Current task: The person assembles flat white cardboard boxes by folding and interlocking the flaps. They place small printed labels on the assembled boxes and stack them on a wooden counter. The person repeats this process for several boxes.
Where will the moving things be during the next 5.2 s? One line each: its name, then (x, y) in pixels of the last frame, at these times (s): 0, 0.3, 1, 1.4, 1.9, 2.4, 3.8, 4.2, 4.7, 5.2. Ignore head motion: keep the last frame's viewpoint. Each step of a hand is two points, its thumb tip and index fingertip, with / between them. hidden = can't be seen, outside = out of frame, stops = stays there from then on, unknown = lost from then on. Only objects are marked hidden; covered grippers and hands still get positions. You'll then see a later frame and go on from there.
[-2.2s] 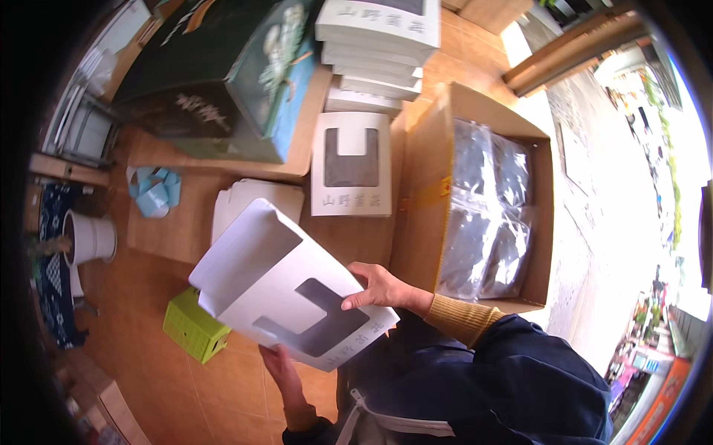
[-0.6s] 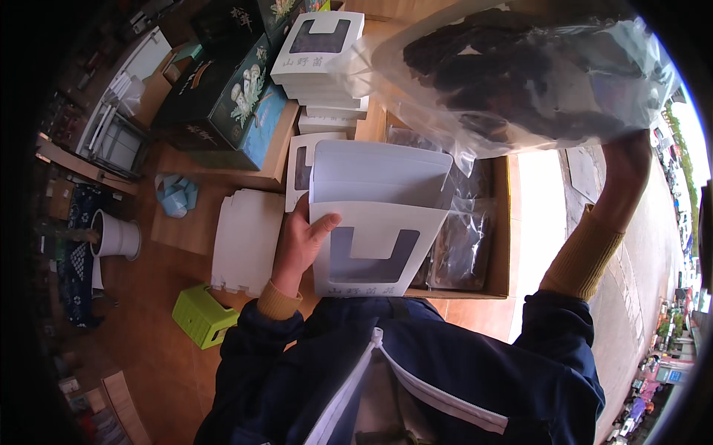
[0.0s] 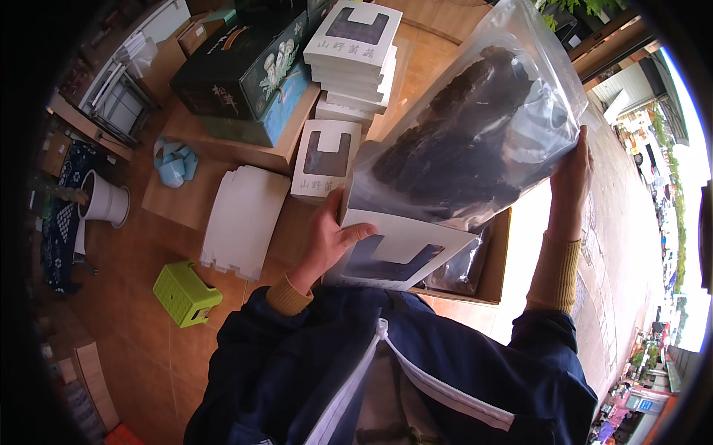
white windowed cardboard box: (396, 245) (396, 247) (398, 247) (405, 244) (398, 233) (437, 244) (422, 228) (438, 231) (439, 239) (438, 239)
clear bag of dried mushrooms: (474, 133) (486, 135) (425, 169) (421, 174) (401, 209) (439, 229) hidden hidden hidden hidden
left hand: (381, 226)/(361, 194) (378, 231)/(358, 195) (373, 214)/(359, 174) (381, 213)/(368, 177) (350, 194)/(358, 180) (390, 187)/(392, 199) (359, 213)/(355, 192) (363, 236)/(368, 212) (374, 227)/(391, 201) (377, 230)/(392, 204)
right hand: (586, 128)/(571, 123) (607, 134)/(588, 127) (517, 152)/(503, 148) (456, 204)/(459, 166) (414, 244)/(406, 221) (516, 205)/(508, 181) (443, 249)/(450, 233) (457, 269)/(460, 247) (454, 253)/(453, 221) (452, 251)/(448, 224)

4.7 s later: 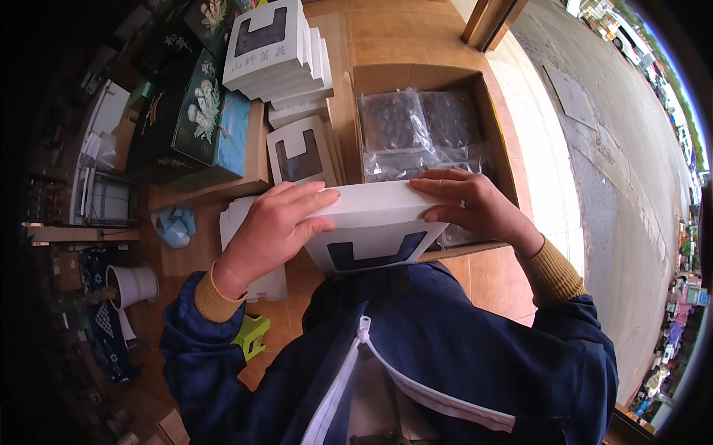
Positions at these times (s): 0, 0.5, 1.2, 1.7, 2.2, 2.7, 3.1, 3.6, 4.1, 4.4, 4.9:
white windowed cardboard box: (377, 226) (377, 226) (363, 220) (339, 222) (286, 239) (297, 152) (290, 156) stops
clear bag of dried mushrooms: hidden hidden hidden hidden (290, 245) (300, 152) (293, 160) stops
left hand: (329, 227)/(335, 195) (335, 228)/(338, 197) (331, 236)/(323, 208) (314, 222)/(300, 203) (230, 227)/(230, 220) (304, 264)/(302, 264) (271, 202)/(282, 204) (306, 279)/(306, 278) (309, 345)/(307, 338) (262, 368)/(262, 368) (265, 342)/(265, 342)
right hand: (430, 219)/(415, 184) (427, 217)/(412, 190) (421, 222)/(414, 183) (405, 213)/(399, 187) (348, 235)/(354, 210) (337, 146)/(340, 143) (335, 158)/(340, 166) (325, 209)/(336, 196) (358, 298)/(361, 299) (335, 254)/(336, 255) (318, 209)/(320, 200)

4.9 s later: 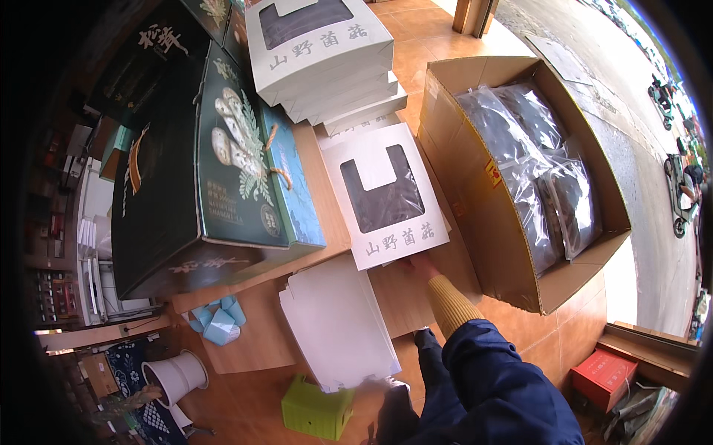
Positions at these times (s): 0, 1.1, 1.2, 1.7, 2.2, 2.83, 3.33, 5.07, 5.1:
white windowed cardboard box: (340, 323) (340, 323) (340, 323) (340, 323) (340, 323) (340, 323) (338, 326) (244, 418) (242, 416)
left hand: (375, 420)/(372, 419) (382, 431)/(376, 429) (379, 431)/(370, 428) (338, 430)/(338, 431) outside (288, 380)/(291, 371) (316, 348)/(315, 344) (222, 392)/(235, 388) (219, 397)/(227, 388)
right hand: (399, 253)/(398, 241) (422, 264)/(431, 251) (438, 285)/(443, 273) (410, 404)/(416, 400) (363, 432)/(378, 431) (373, 381)/(379, 374) (389, 321)/(414, 309) (276, 435)/(276, 424) (274, 433)/(274, 422)

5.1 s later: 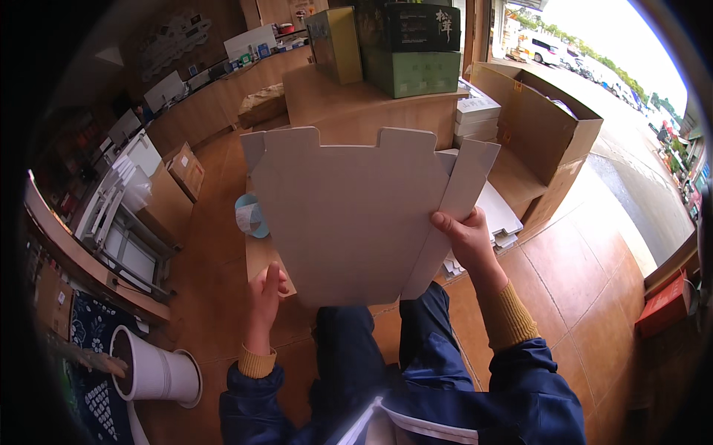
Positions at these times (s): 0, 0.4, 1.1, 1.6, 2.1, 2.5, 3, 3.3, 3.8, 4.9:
white windowed cardboard box: (362, 214) (356, 266) (304, 187) (347, 257) (354, 265) (362, 268) (363, 268) (348, 277) (365, 275) (370, 241)
left hand: (280, 262)/(294, 266) (288, 242)/(304, 231) (310, 260)/(275, 208) (295, 267)/(301, 249) (310, 290)/(309, 259) (325, 313)/(311, 267) (334, 332)/(311, 287) (295, 292)/(286, 267) (307, 278)/(308, 253) (298, 234)/(292, 203)
right hand: (434, 217)/(428, 210) (404, 224)/(408, 214) (330, 264)/(310, 223) (397, 180)/(403, 165) (418, 186)/(419, 193) (435, 200)/(432, 180) (431, 207)/(420, 169) (442, 262)/(418, 196) (413, 263)/(412, 240) (446, 204)/(446, 177)

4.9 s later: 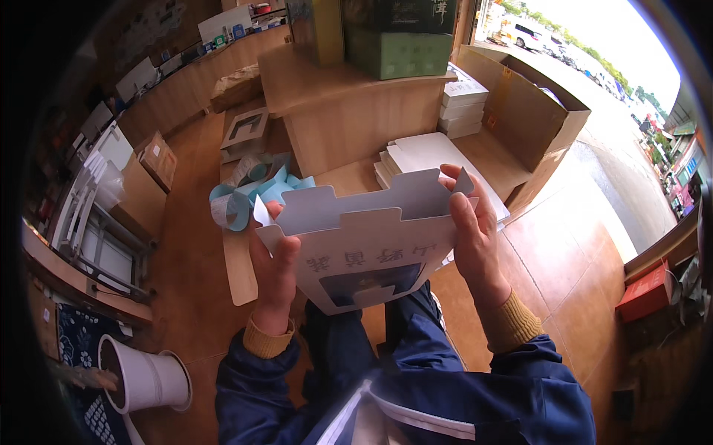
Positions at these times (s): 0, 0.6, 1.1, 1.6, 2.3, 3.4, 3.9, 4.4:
white windowed cardboard box: (365, 243) (370, 288) (362, 292) (366, 294) (367, 301) (367, 306) stops
left hand: (288, 241)/(275, 201) (297, 239)/(311, 230) (283, 247)/(305, 238) (288, 246)/(303, 233) (287, 265)/(291, 248) (288, 274)/(293, 245) (295, 277)/(298, 249) (298, 274)/(311, 249)
right hand: (452, 205)/(446, 171) (447, 214)/(438, 194) (452, 213)/(439, 195) (443, 226)/(435, 200) (436, 242)/(432, 201) (446, 257)/(434, 218) (448, 239)/(427, 203) (428, 253)/(412, 218)

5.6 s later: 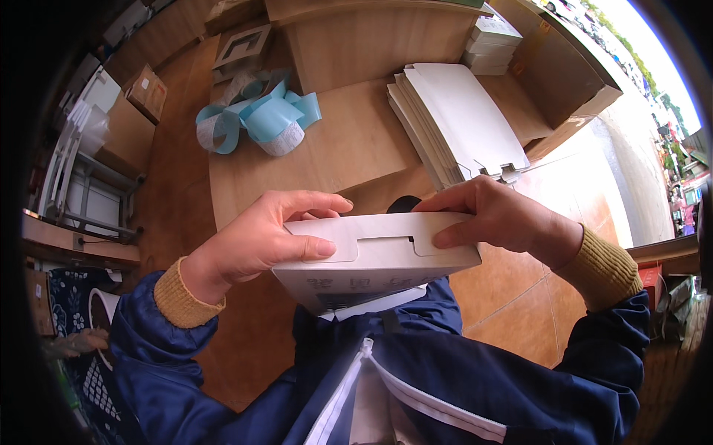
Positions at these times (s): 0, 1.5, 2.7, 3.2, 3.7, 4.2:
white windowed cardboard box: (373, 261) (375, 261) (326, 136) (332, 189) (356, 217) (436, 120)
left hand: (335, 248)/(347, 208) (220, 235)/(262, 180) (296, 183)/(297, 163) (303, 229)/(303, 209) (306, 214)/(304, 196) (360, 85)/(365, 85)
right hand: (441, 241)/(417, 210) (452, 278)/(425, 188) (439, 170)/(428, 152) (413, 204)/(393, 194) (408, 200)/(403, 193) (495, 205)/(481, 184)

